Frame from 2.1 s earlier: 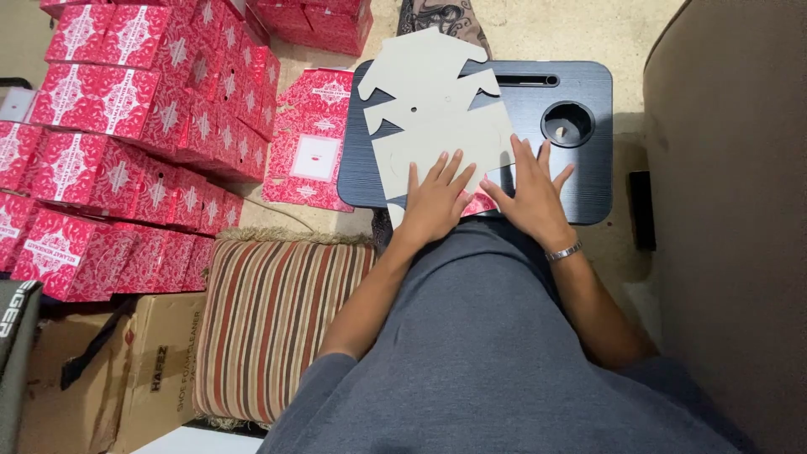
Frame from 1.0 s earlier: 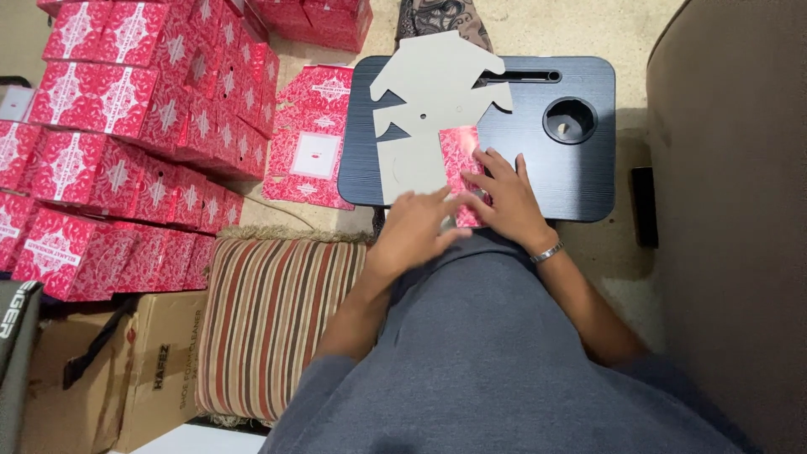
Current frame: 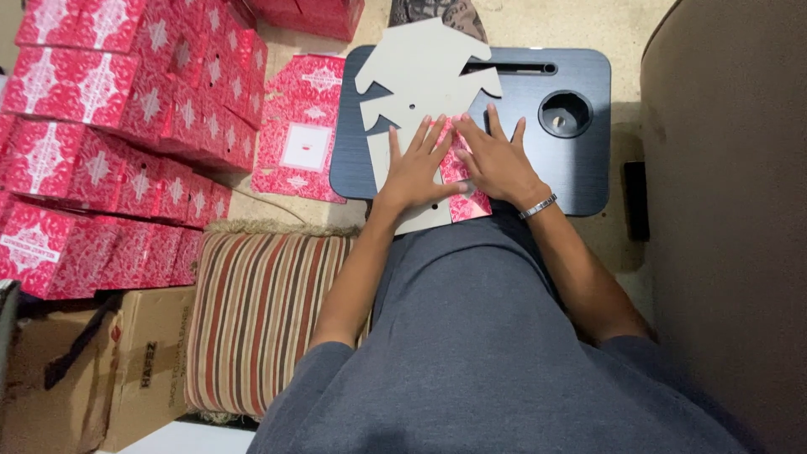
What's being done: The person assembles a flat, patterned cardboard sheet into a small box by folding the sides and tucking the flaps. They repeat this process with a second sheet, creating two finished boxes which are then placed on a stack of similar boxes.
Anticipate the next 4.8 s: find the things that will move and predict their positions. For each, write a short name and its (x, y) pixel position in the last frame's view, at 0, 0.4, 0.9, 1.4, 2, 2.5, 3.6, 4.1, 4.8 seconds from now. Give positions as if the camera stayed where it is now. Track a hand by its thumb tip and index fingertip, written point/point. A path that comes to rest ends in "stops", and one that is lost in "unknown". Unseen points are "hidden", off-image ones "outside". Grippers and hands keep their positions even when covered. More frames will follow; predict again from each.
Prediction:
pink patterned cardboard box: (422, 124) (422, 124) (426, 126) (437, 167) (437, 175) (435, 177) (447, 195) (458, 206) (457, 204)
left hand: (473, 191)/(454, 131) (471, 185)/(456, 127) (457, 165)/(456, 139) (466, 182)/(458, 137) (466, 184)/(455, 137) (466, 184)/(461, 141) (479, 207)/(476, 164) (491, 220)/(490, 183) (473, 196)/(476, 139)
right hand: (457, 151)/(454, 124) (459, 227)/(464, 172) (485, 203)/(474, 194) (498, 247)/(492, 233) (500, 151)/(505, 107) (457, 201)/(462, 169) (479, 169)/(510, 121) (481, 159)/(493, 114) (488, 175)/(478, 139)

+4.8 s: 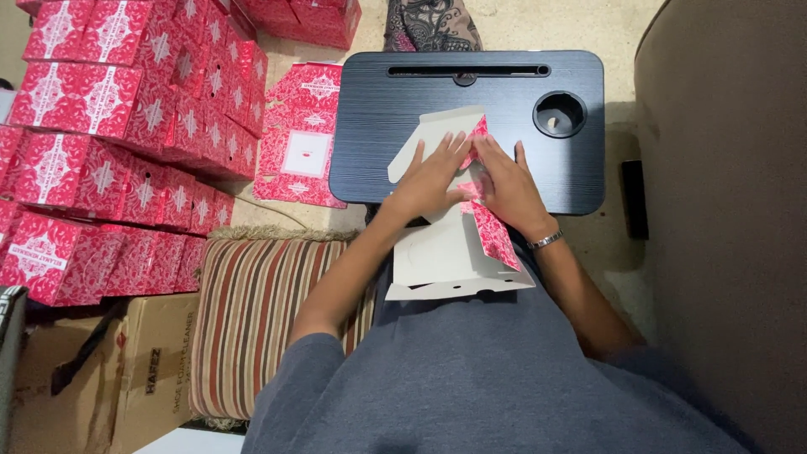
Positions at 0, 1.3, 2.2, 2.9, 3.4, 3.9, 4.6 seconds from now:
pink patterned cardboard box: (454, 206) (461, 192) (431, 119) (427, 112) (428, 110) (431, 111) (435, 118)
left hand: (470, 197)/(472, 141) (467, 164)/(452, 118) (423, 99)/(410, 71) (441, 201)/(425, 176) (464, 226)/(452, 189) (467, 236)/(443, 187) (432, 181)/(386, 140)
right hand: (484, 177)/(474, 142) (490, 149)/(484, 120) (462, 174)/(466, 140) (455, 162)/(455, 135) (450, 175)/(451, 140) (450, 173)/(451, 141) (449, 193)/(452, 155)

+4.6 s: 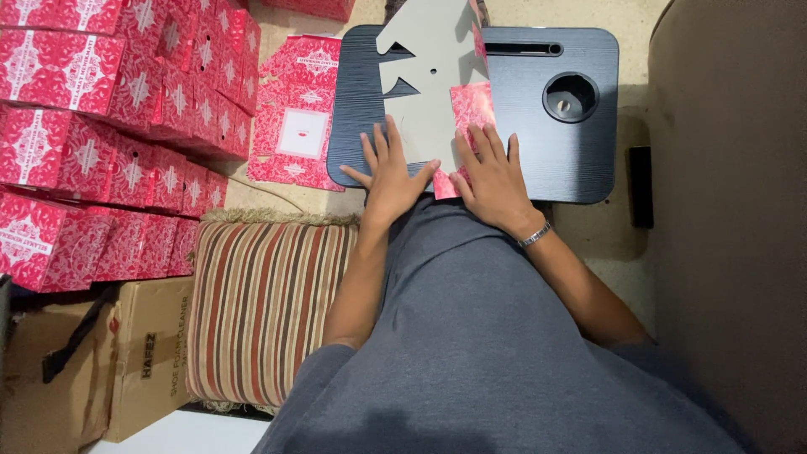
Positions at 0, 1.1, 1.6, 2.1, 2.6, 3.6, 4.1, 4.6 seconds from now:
pink patterned cardboard box: (439, 96) (445, 91) (447, 92) (453, 88) (456, 119) (464, 148) stops
left hand: (435, 164)/(387, 118) (462, 203)/(444, 159) (452, 136)/(431, 101) (450, 129)/(436, 92) (448, 185)/(447, 157) (445, 178)/(388, 116) (460, 194)/(449, 153) (458, 177)/(439, 137)
right hand: (452, 176)/(456, 136) (449, 176)/(458, 136) (448, 176)/(458, 135) (446, 204)/(442, 163) (463, 215)/(465, 211) (446, 177)/(449, 143) stops

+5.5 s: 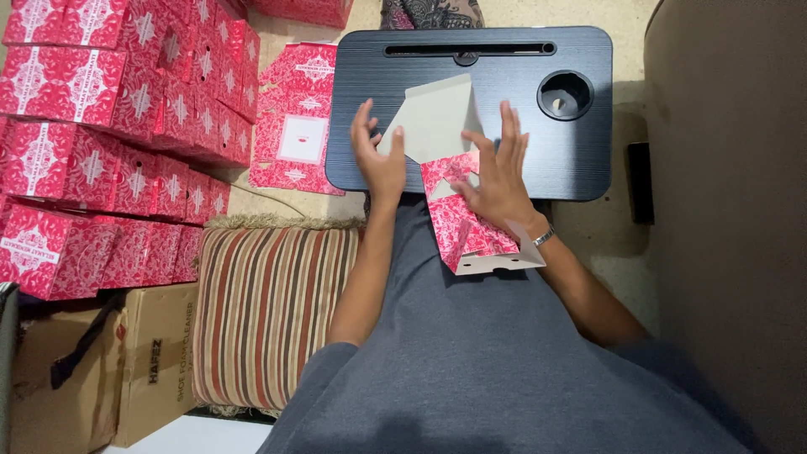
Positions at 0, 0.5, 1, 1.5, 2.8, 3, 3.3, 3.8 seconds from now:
left hand: (399, 132)/(368, 101) (379, 131)/(349, 117) (450, 167)/(448, 139) (463, 189)/(435, 152) (439, 118)/(419, 76) (438, 116)/(408, 77) (421, 111)/(415, 102) (443, 163)/(410, 107)
right hand: (450, 182)/(462, 132) (447, 180)/(453, 140) (447, 179)/(453, 131) (445, 175)/(446, 147) (442, 177)/(447, 148) (442, 177)/(447, 149) (451, 168)/(445, 138) (562, 129)/(539, 99)

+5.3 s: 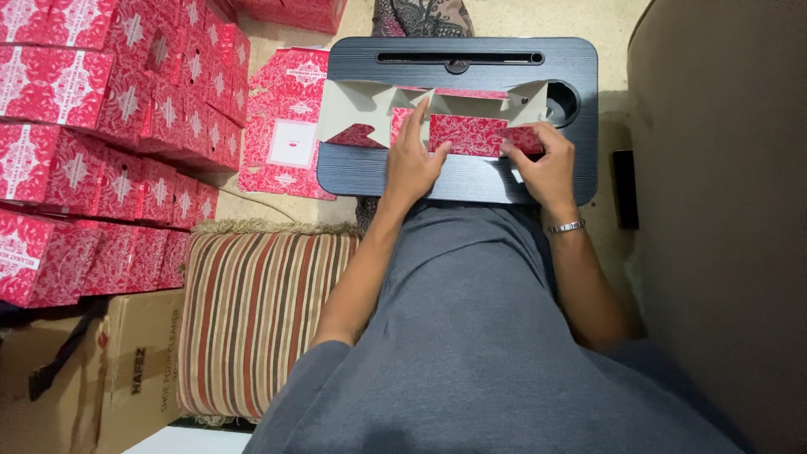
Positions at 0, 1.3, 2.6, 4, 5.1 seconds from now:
pink patterned cardboard box: (439, 119) (423, 119) (444, 91) (440, 74) (450, 112)
left hand: (450, 146)/(428, 97) (449, 144)/(450, 138) (452, 145)/(454, 112) (481, 142)/(482, 102) (434, 167)/(436, 159)
right hand: (494, 148)/(512, 138) (465, 151)/(478, 110) (475, 146)/(478, 144) (489, 132)/(524, 79) (455, 170)/(459, 138)

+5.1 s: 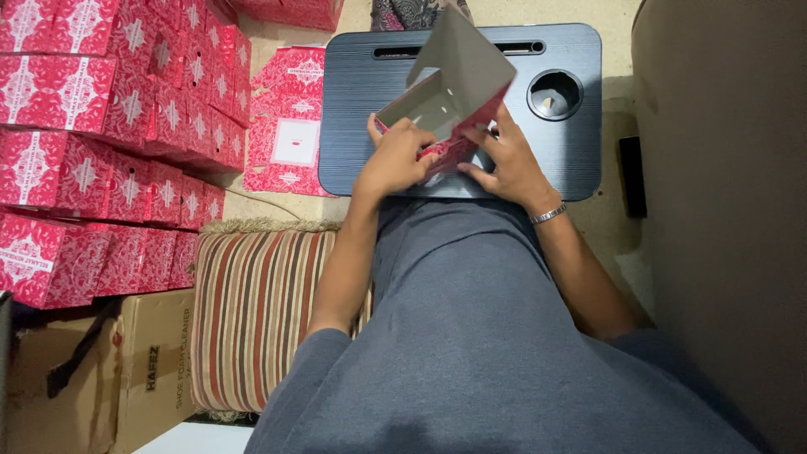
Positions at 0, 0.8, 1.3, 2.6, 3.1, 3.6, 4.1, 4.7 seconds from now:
pink patterned cardboard box: (448, 103) (460, 103) (443, 108) (448, 105) (441, 105) (442, 104) (441, 107) (451, 135)
left hand: (434, 159)/(435, 152) (445, 164)/(441, 158) (461, 163)/(454, 157) (450, 152)/(427, 174) (451, 151)/(436, 155) (446, 150)/(441, 161) (437, 154)/(432, 134) (429, 159)/(389, 140)
right hand: (454, 162)/(457, 129) (478, 136)/(485, 129) (465, 151)/(466, 139) (473, 136)/(484, 131) (468, 137)/(480, 132) (469, 139)/(481, 135) (468, 140)/(471, 138) (484, 156)/(495, 144)

